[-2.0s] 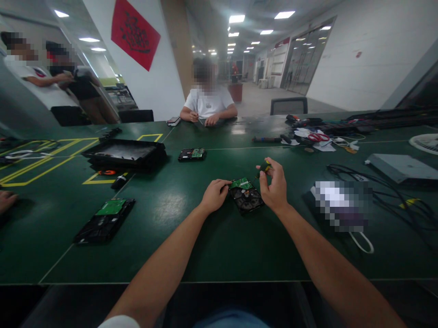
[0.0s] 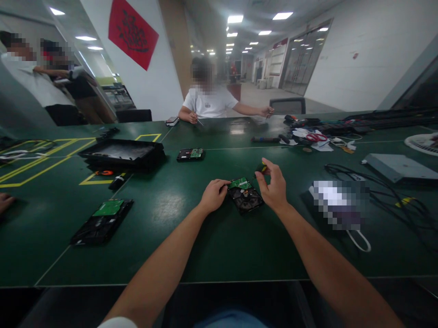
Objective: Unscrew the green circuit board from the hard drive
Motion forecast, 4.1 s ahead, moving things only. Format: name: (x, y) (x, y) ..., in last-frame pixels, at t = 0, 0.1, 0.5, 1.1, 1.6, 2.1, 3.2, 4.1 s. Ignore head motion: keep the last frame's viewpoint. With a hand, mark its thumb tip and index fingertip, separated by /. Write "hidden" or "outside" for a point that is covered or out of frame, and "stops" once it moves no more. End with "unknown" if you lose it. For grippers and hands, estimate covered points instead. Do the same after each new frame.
left hand: (226, 187)/(232, 183) (226, 187)/(232, 183) (226, 187)/(232, 183) (234, 188)/(233, 182) (243, 203)/(234, 181) (244, 219)/(236, 182) stops

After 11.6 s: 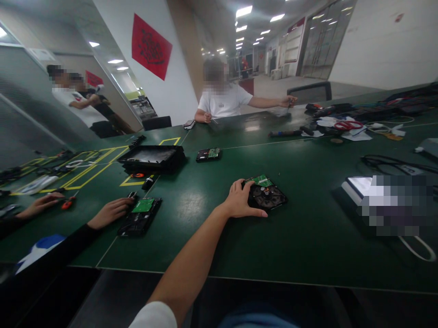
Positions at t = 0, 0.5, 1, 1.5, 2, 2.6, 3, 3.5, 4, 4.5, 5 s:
yellow and black screwdriver: hidden hidden (348, 139) (297, 174) (287, 167) (280, 167) stops

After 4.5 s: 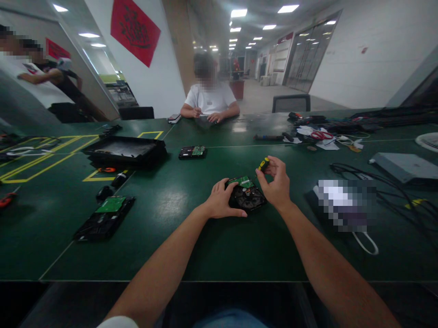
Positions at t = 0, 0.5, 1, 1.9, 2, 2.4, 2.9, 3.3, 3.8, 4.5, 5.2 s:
left hand: (246, 216)/(239, 181) (246, 216)/(238, 181) (246, 215)/(238, 181) (246, 215)/(238, 181) (246, 215)/(238, 181) (245, 215)/(238, 181) (245, 215)/(239, 181) (239, 193)/(238, 181) (225, 183)/(229, 179) (226, 184)/(231, 180) (222, 188)/(232, 181)

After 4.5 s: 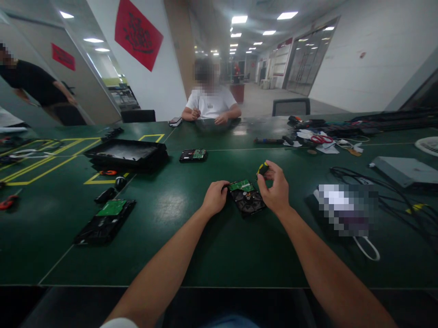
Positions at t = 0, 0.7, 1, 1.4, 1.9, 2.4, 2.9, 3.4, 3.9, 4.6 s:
left hand: (226, 188)/(231, 183) (222, 191)/(232, 185) (223, 191)/(232, 185) (225, 190)/(233, 184) (225, 189)/(233, 184) (226, 189)/(233, 184) (230, 188)/(233, 184) (231, 188)/(233, 184) (246, 210)/(237, 184) (247, 224)/(239, 183)

